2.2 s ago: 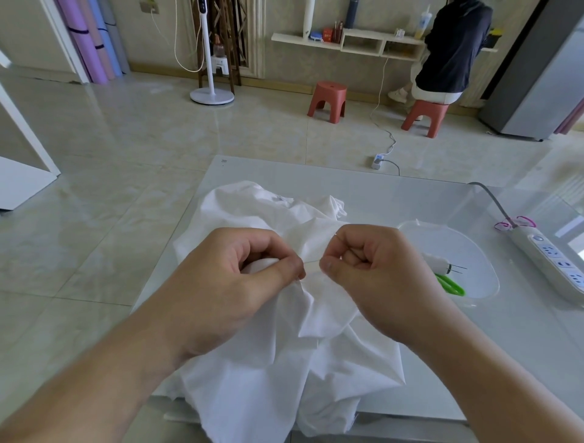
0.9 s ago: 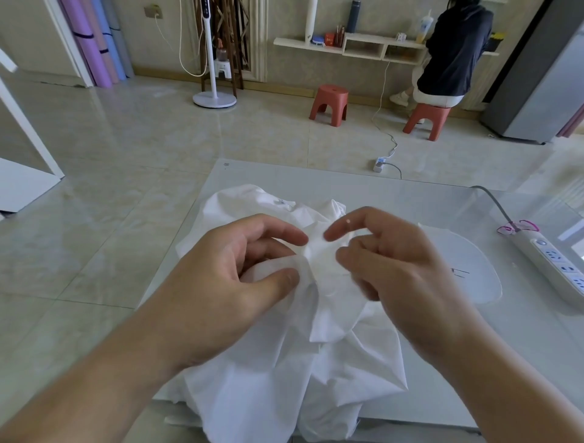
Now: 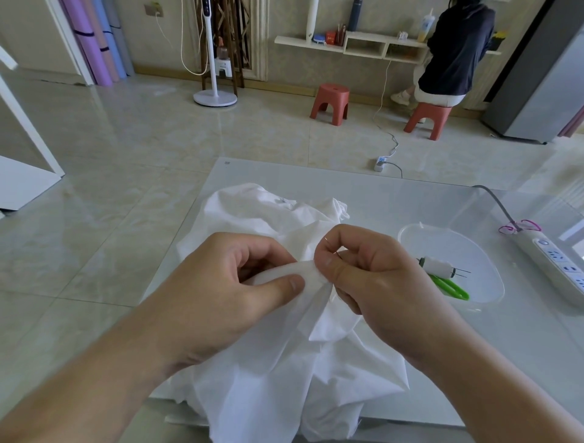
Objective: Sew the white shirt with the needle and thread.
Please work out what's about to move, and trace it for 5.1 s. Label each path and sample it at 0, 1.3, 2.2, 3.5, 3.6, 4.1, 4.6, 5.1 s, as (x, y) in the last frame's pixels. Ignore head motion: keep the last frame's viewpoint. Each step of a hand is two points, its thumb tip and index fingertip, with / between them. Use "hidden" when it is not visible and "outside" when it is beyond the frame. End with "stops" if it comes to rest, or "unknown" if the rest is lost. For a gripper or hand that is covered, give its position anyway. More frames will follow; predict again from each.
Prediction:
sewing needle with thread: (334, 245) (336, 226) (319, 260) (326, 266) (326, 266) (324, 234) (328, 245) (329, 233)
left hand: (302, 279)/(305, 283) (301, 268)/(308, 265) (296, 270)/(309, 266) (300, 275)/(312, 271) (301, 276)/(310, 271) (308, 264)/(305, 270) (306, 266)/(307, 267) (297, 266)/(307, 267)
right hand: (319, 261)/(329, 279) (355, 243)/(329, 242) (329, 268)/(332, 276) (332, 269)/(333, 281) (333, 268)/(334, 281) (336, 244)/(337, 266) (316, 265)/(323, 281) (326, 251)/(331, 271)

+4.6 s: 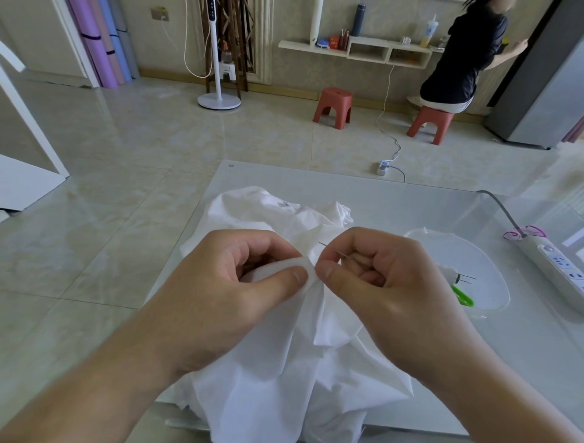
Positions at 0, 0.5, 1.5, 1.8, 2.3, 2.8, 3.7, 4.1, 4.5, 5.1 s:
sewing needle with thread: (334, 250) (334, 238) (327, 272) (327, 271) (328, 270) (328, 270) (320, 272) (320, 269) (319, 270) (313, 270)
left hand: (312, 271)/(313, 272) (303, 271)/(312, 272) (310, 276)/(319, 273) (309, 275)/(316, 274) (306, 275)/(311, 275) (307, 276)/(311, 274) (303, 274)/(305, 279) (299, 271)/(303, 280) (303, 267)/(305, 277) (314, 271)/(309, 277)
right hand: (321, 270)/(329, 286) (332, 256)/(337, 277) (336, 275)/(330, 295) (340, 280)/(335, 295) (341, 277)/(337, 292) (339, 275)/(337, 293) (325, 272)/(334, 289) (329, 276)/(328, 290) (323, 280)/(331, 293) (316, 281)/(319, 298)

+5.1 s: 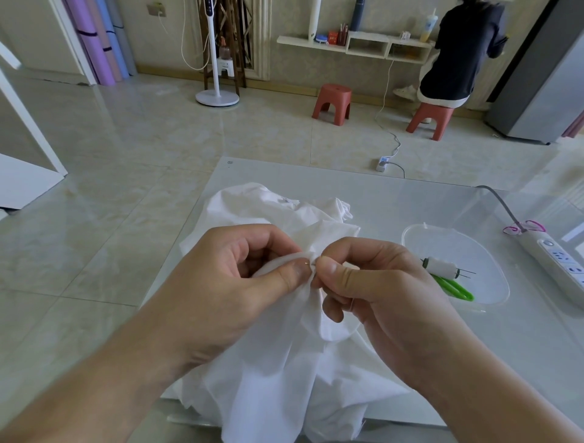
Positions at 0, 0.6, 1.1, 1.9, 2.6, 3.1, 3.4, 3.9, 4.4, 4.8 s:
sewing needle with thread: (312, 265) (314, 256) (305, 249) (300, 249) (391, 193) (358, 254) (360, 257) (409, 231) (357, 260) (368, 236)
left hand: (314, 265)/(309, 271) (304, 262)/(304, 264) (307, 254)/(306, 257) (307, 261)/(308, 268) (315, 272)/(302, 283) (301, 261)/(297, 274) (304, 267)/(317, 244) (312, 265)/(319, 280) (310, 270)/(318, 286) (308, 265)/(316, 287)
right hand: (315, 276)/(319, 293) (333, 270)/(326, 274) (329, 268)/(327, 270) (323, 262)/(318, 244) (381, 218)/(383, 230) (329, 262)/(338, 272) (326, 274)/(336, 284) (386, 233)/(380, 237) (324, 270)/(335, 287) (346, 252)/(342, 248)

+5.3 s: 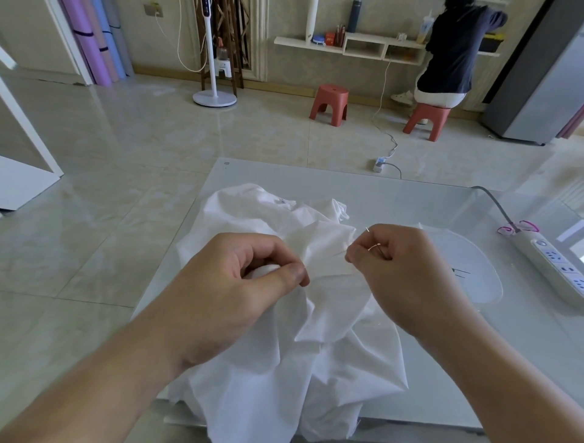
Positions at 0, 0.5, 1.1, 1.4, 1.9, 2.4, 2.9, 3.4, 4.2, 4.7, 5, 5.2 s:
sewing needle with thread: (372, 237) (372, 248) (353, 250) (358, 247) (352, 291) (329, 326) (347, 260) (357, 248) (347, 235) (315, 252) (310, 262) (310, 264)
left hand: (301, 267)/(306, 289) (310, 262)/(309, 276) (307, 258)/(306, 279) (299, 263)/(308, 275) (276, 254)/(290, 234) (284, 253)/(289, 235) (298, 279)/(307, 250) (305, 268)/(300, 269) (298, 267)/(302, 265) (298, 266)/(302, 262) (298, 267)/(304, 264) (299, 271)/(306, 266)
right hand: (354, 250)/(355, 266) (343, 255)/(354, 272) (334, 268)/(339, 288) (343, 266)/(347, 286) (349, 316)/(362, 325) (321, 287)/(336, 313) (326, 266)/(328, 283) (322, 262)/(333, 263) (341, 248)/(344, 261) (320, 255)/(332, 274) (319, 266)/(329, 279) (310, 265)/(330, 281)

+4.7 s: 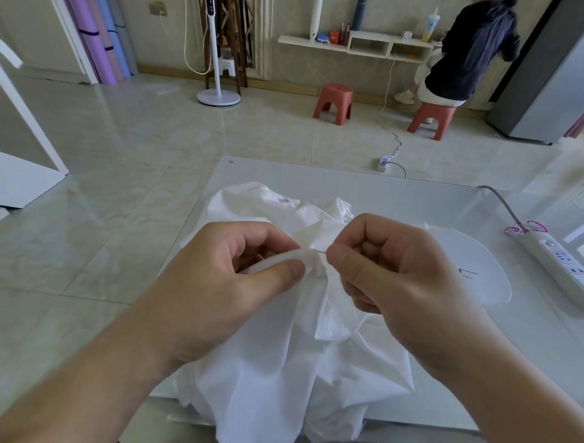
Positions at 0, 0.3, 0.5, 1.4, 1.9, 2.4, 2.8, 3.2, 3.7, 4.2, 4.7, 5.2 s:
sewing needle with thread: (321, 251) (316, 261) (316, 264) (317, 267) (315, 268) (316, 270) (313, 271) (313, 269) (316, 269) (310, 255) (298, 253) (302, 265)
left hand: (304, 265)/(308, 261) (303, 266)/(310, 263) (305, 270)/(311, 265) (305, 273)/(312, 272) (303, 271)/(308, 272) (304, 274)/(302, 276) (300, 275)/(296, 281) (299, 271)/(294, 278) (302, 270)/(302, 276) (306, 259)/(302, 262) (308, 262)/(309, 261) (325, 276)/(307, 285)
right hand: (326, 254)/(338, 274) (325, 265)/(336, 279) (316, 264)/(336, 280) (324, 264)/(336, 281) (327, 267)/(331, 282) (328, 268)/(334, 283) (324, 266)/(337, 281) (321, 269)/(339, 282) (322, 277)/(337, 282) (320, 266)/(320, 274) (321, 268)/(318, 266) (310, 276)/(310, 274)

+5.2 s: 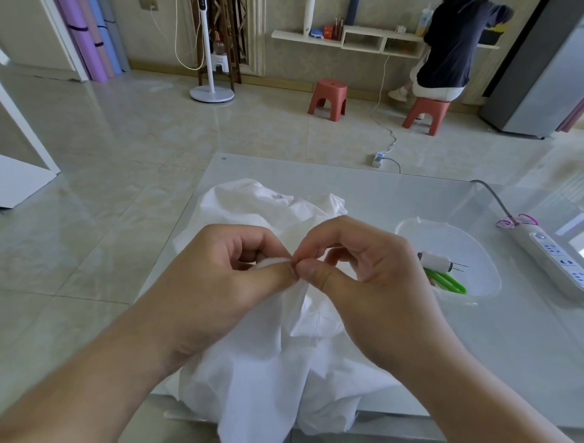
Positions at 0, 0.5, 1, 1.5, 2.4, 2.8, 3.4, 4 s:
sewing needle with thread: (292, 259) (355, 211) (338, 233) (351, 214) (340, 251) (337, 256) hidden hidden
left hand: (314, 270)/(298, 280) (286, 267)/(286, 279) (288, 249)/(291, 248) (312, 285)/(305, 293) (299, 274)/(292, 281) (295, 270)/(288, 278) stops
right hand: (301, 271)/(300, 268) (358, 221)/(357, 222) (353, 235)/(347, 247) (363, 220)/(360, 230) (316, 267)/(324, 280) (309, 267)/(300, 269) (303, 270)/(298, 283) (304, 270)/(295, 274)

